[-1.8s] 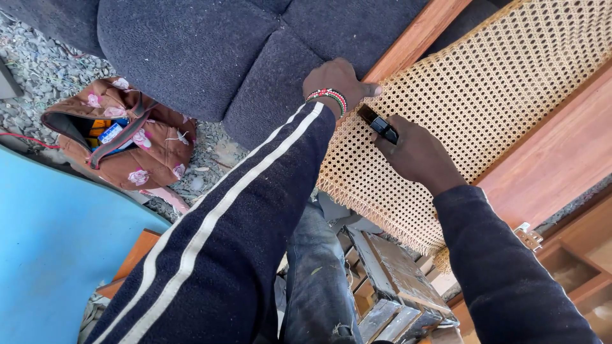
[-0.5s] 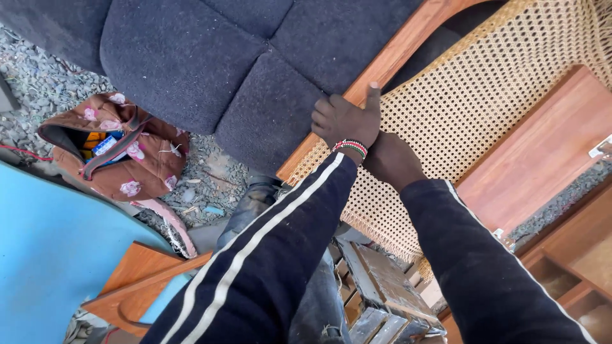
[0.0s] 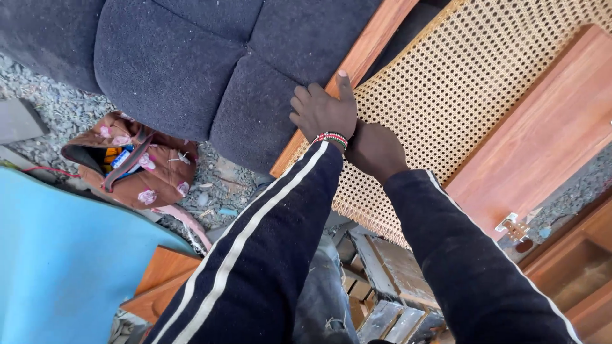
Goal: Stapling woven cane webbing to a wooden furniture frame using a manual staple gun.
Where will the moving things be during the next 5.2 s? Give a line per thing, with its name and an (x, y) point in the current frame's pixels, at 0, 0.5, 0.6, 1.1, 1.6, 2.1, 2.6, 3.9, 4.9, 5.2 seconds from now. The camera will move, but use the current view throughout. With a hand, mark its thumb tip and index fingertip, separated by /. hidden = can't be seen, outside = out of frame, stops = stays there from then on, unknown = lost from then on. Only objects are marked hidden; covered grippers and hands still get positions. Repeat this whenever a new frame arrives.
black manual staple gun: hidden (350, 141) (351, 139) (341, 130) (351, 128) (349, 124) (348, 123) hidden (350, 122) (355, 119)
left hand: (343, 72)/(325, 95) (342, 74)/(322, 96) (342, 72)/(323, 96) (357, 103)/(332, 92) (352, 90)/(311, 90) (352, 88)/(314, 89) (352, 87)/(315, 90) (347, 74)/(327, 91) (353, 82)/(315, 84) (356, 81)/(316, 84)
right hand: (338, 147)/(353, 141) (337, 145)/(352, 139) (338, 145)/(353, 139) (350, 149)/(353, 142) (352, 143)/(361, 149) (350, 138)/(359, 142) (349, 135)/(361, 142) (343, 139)/(359, 121) (354, 141)/(361, 138) (354, 132)/(366, 136)

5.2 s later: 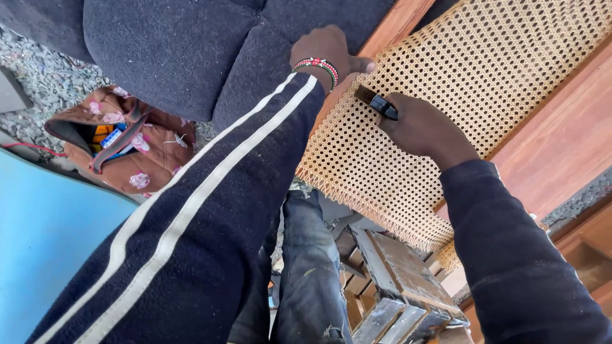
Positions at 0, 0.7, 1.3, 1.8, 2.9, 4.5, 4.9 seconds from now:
black manual staple gun: (378, 104) (376, 101) (371, 106) (374, 100) (430, 91) (381, 96) (377, 99)
left hand: (378, 64)/(335, 64) (384, 57)/(345, 50) (414, 30)/outside (428, 17)/outside outside (429, 15)/outside (434, 7)/outside
right hand: (377, 118)/(389, 124) (376, 116)/(385, 120) (385, 121)/(385, 117) (391, 122)/(384, 109) (422, 92)/(413, 108) (386, 106)/(391, 107) (388, 109)/(393, 118)

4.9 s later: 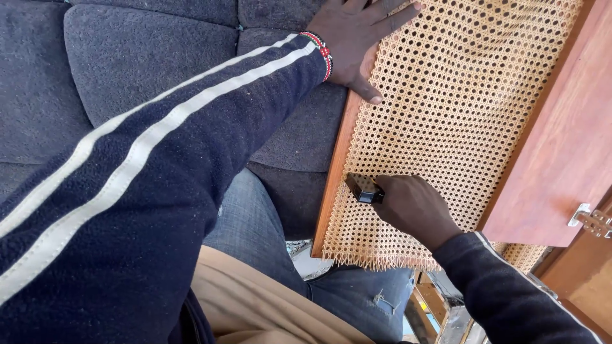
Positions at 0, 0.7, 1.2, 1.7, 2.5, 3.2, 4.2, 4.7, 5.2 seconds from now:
black manual staple gun: (365, 191) (364, 192) (362, 190) (374, 190) (367, 181) (367, 181) (366, 176) stops
left hand: (380, 109)/(416, 8) (377, 113)/(416, 11) (376, 111)/(416, 10) (379, 112)/(417, 9) (377, 109)/(417, 8) (375, 113)/(416, 8) (378, 196)/(377, 116) stops
right hand: (378, 199)/(386, 202) (375, 202)/(382, 185) (368, 194)/(378, 185) (387, 204)/(391, 196) (375, 195)/(383, 183) (376, 194)/(387, 189) (381, 193)/(385, 177) (377, 195)/(383, 174) (373, 196)/(378, 166)

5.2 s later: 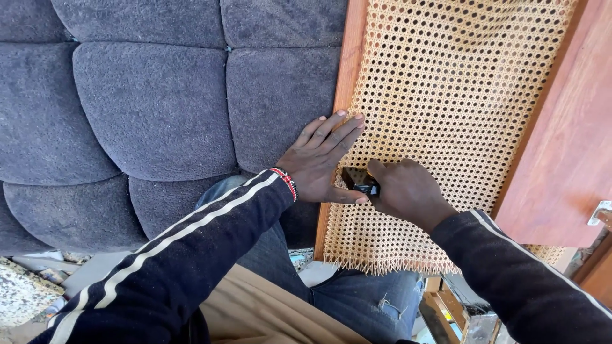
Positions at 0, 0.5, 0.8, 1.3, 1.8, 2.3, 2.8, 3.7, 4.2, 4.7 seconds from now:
black manual staple gun: (361, 182) (361, 186) (368, 177) (365, 173) (365, 177) (369, 179) hidden hidden (369, 175) (367, 166)
left hand: (367, 206)/(364, 124) (351, 155)/(363, 109) (351, 156)/(364, 108) (351, 154)/(365, 106) (348, 152)/(363, 107) (368, 136)/(366, 107) (374, 128)/(369, 104) (372, 133)/(370, 102) (359, 147)/(368, 95) (357, 134)/(366, 93)
right hand: (371, 201)/(374, 170) (381, 198)/(383, 186) (387, 195)/(387, 183) (383, 192)/(383, 175) (381, 196)/(381, 178) (381, 192)/(385, 180) (375, 180)/(385, 177) (376, 189)/(387, 177) (391, 183)/(394, 188) (389, 181)/(390, 176)

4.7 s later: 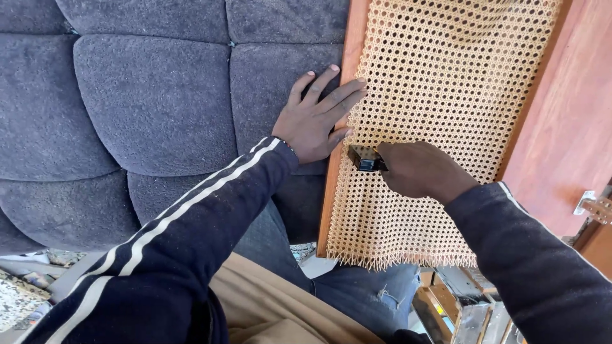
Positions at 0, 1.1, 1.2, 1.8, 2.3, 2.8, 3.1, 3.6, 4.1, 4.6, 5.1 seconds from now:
left hand: (358, 129)/(366, 89) (356, 126)/(365, 87) (357, 126)/(364, 86) (386, 109)/(369, 84) (383, 110)/(370, 83) (382, 112)/(370, 85) (393, 113)/(369, 83) (362, 113)/(367, 65) (355, 105)/(367, 64) (360, 106)/(368, 64) (394, 95)/(365, 70)
right hand: (388, 174)/(387, 169) (384, 173)/(384, 169) (385, 172)/(385, 168) (375, 173)/(389, 166) (373, 172)/(388, 163) (373, 171)/(386, 161) (382, 172)/(390, 166) (388, 164)/(394, 168) (387, 162)/(392, 167) (382, 161)/(392, 166) (373, 166)/(388, 161)

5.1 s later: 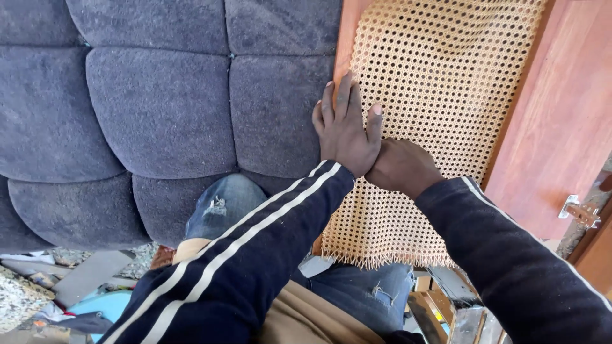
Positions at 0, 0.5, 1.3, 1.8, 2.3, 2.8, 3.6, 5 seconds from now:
black manual staple gun: hidden hidden (364, 161) (363, 157) (362, 152) (358, 151) hidden (366, 146)
left hand: (380, 108)/(355, 84) (372, 108)/(358, 82) (375, 107)/(357, 82) (356, 123)/(367, 75) (355, 113)/(366, 72) (357, 113)/(366, 72) (370, 103)/(363, 83) (356, 118)/(368, 71)
right hand: (363, 172)/(377, 167) (367, 168)/(382, 162) (370, 168)/(379, 164) (383, 165)/(382, 168) (380, 160)/(381, 165) (371, 156)/(382, 163) (368, 165)/(383, 157) (378, 151)/(384, 157)

